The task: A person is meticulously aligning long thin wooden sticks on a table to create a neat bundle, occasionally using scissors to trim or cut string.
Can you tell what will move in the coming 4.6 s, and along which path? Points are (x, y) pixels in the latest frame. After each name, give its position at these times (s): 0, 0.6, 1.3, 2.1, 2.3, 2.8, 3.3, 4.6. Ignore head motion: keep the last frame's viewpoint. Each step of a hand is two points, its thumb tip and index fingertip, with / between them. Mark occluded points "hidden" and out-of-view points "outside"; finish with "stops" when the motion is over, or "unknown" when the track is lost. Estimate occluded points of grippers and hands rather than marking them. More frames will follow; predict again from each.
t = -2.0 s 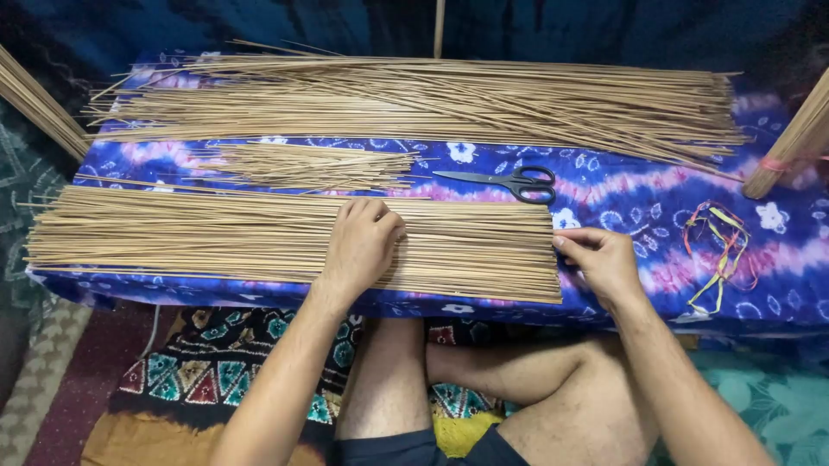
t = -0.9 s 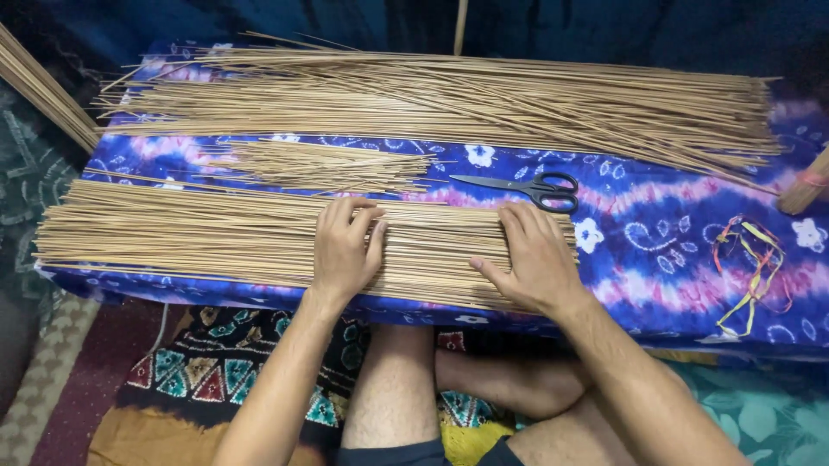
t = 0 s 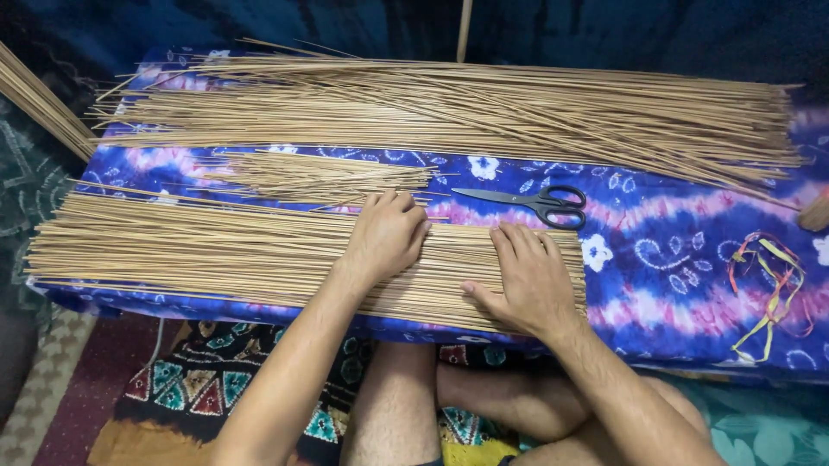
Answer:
left hand: (425, 226)/(419, 224) (411, 216)/(398, 215) (371, 206)/(351, 209) (323, 191)/(320, 219) (327, 195)/(319, 220) (333, 200)/(325, 210) (409, 171)/(400, 174) (450, 112)/(449, 103)

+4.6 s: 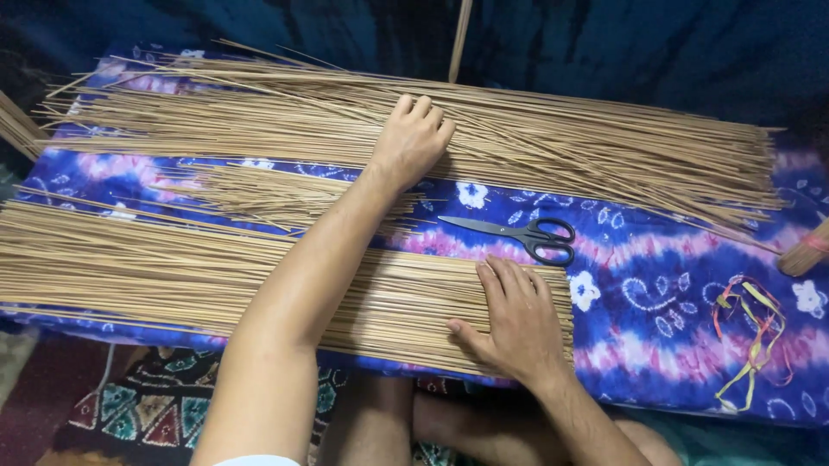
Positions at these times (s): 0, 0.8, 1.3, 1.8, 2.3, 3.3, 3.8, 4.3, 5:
long thin wooden stick: hidden (367, 322) (307, 315) (279, 332) (223, 316) (231, 324) (230, 320) (227, 329) (227, 337)
left hand: (439, 135)/(438, 126) (429, 291)/(431, 288) (387, 311)/(395, 314) (461, 351)/(454, 358) (387, 312)/(386, 313) (430, 343)/(427, 335) (429, 329)/(432, 332) (422, 326)/(434, 327) (413, 350)/(430, 342)
right hand: (450, 323)/(482, 263) (475, 314)/(484, 290) (517, 305)/(519, 296) (473, 347)/(472, 339) (566, 333)/(563, 321) (564, 347)/(563, 341) (564, 351)/(564, 345) (566, 352)/(565, 346) (571, 355)/(566, 343)

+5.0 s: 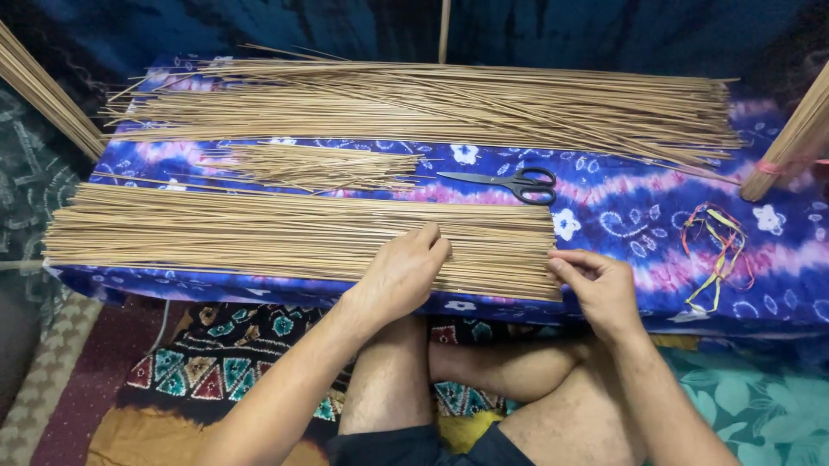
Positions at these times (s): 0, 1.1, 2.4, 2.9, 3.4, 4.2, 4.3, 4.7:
long thin wooden stick: (272, 256) (287, 304) (312, 254) (385, 250) (497, 268) (574, 296) (594, 302) (625, 327)
left hand: (422, 264)/(435, 256) (448, 275)/(455, 282) (417, 252)/(415, 253) (447, 256)/(439, 256) (460, 262)/(455, 263) (458, 268)/(451, 267) (439, 260)/(434, 259) (466, 273)/(458, 277)
right hand: (555, 264)/(551, 256) (558, 257)/(581, 233) (536, 267)/(533, 268) (518, 272)/(514, 270) (489, 277)/(486, 273) (500, 285)/(494, 281) (519, 282)/(512, 279) (492, 290)/(485, 284)

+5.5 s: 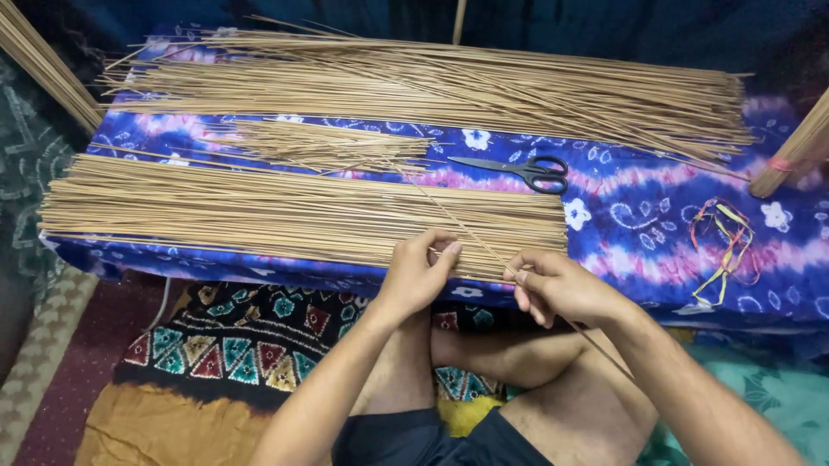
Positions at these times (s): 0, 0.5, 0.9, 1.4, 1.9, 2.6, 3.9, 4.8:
black-handled scissors: (518, 170) (518, 170) (514, 171) (518, 165) (526, 193) (490, 213) (514, 172) (525, 165)
long thin wooden stick: (589, 339) (540, 367) (515, 358) (507, 348) (516, 363) (513, 361) (516, 353) (545, 334)
left hand: (459, 252)/(458, 245) (438, 220)/(435, 209) (437, 222)/(433, 213) (438, 225)/(437, 214) (447, 226)/(445, 217) (455, 236)/(460, 224) (453, 227)/(453, 218) (418, 186)/(412, 179)
right hand: (524, 276)/(508, 280) (486, 284)/(470, 280) (549, 180)/(548, 172) (548, 181)/(553, 165) (538, 232)/(573, 216) (497, 254)/(541, 233) (520, 198)/(546, 194) (476, 243)/(464, 257)

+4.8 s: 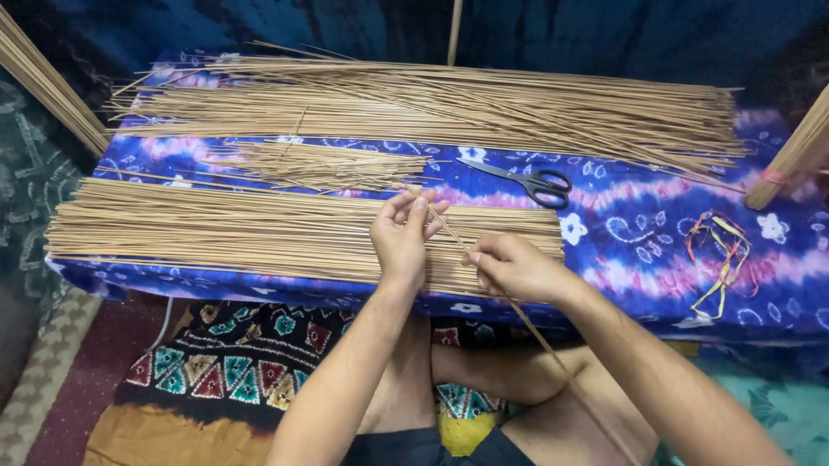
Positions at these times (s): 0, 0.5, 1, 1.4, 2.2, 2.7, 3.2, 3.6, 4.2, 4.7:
long thin wooden stick: (551, 352) (622, 300) (596, 289) (518, 261) (367, 252) (312, 245) (287, 242) (291, 223) hidden hidden
left hand: (421, 202)/(415, 194) (348, 197)/(310, 191) (466, 264)/(467, 267) (413, 248)/(415, 251) (448, 260)/(445, 258) (425, 252)/(423, 251) (443, 252)/(442, 252) (455, 227)/(452, 227) (458, 224)/(451, 222) (442, 233)/(438, 204)
right hand: (479, 259)/(467, 273) (505, 259)/(504, 270) (494, 271)/(486, 276) (532, 261)/(525, 259) (520, 267)/(519, 269) (542, 264)/(542, 264) (557, 268)/(547, 264) (572, 245)/(566, 239) (565, 238)/(564, 231) (551, 256)/(577, 220)

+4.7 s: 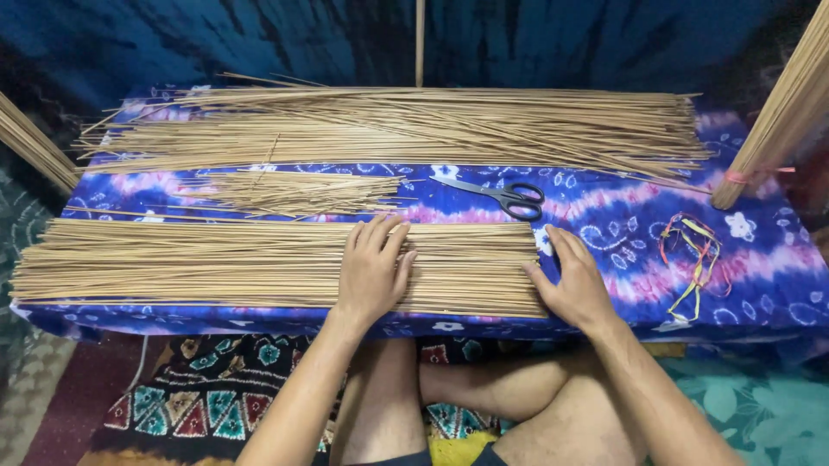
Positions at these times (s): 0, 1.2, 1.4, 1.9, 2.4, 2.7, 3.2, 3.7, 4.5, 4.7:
short wooden stick offcut: (272, 151) (272, 151) (265, 154) (291, 182) hidden hidden hidden hidden hidden hidden
left hand: (415, 252)/(410, 224) (300, 194)/(292, 183) (277, 175)/(267, 166) (288, 185)/(293, 180) (333, 164)/(345, 158) (394, 140)/(399, 133) (421, 131)/(421, 131) (435, 131)/(434, 131) (453, 132)/(454, 129) (456, 132)/(456, 130)
right hand: (526, 267)/(548, 229) (431, 239)/(440, 190) (408, 240)/(415, 195) (428, 231)/(433, 193) (463, 195)/(469, 172) (516, 174)/(516, 156) (520, 173)/(520, 157) (518, 170)/(520, 153) stops

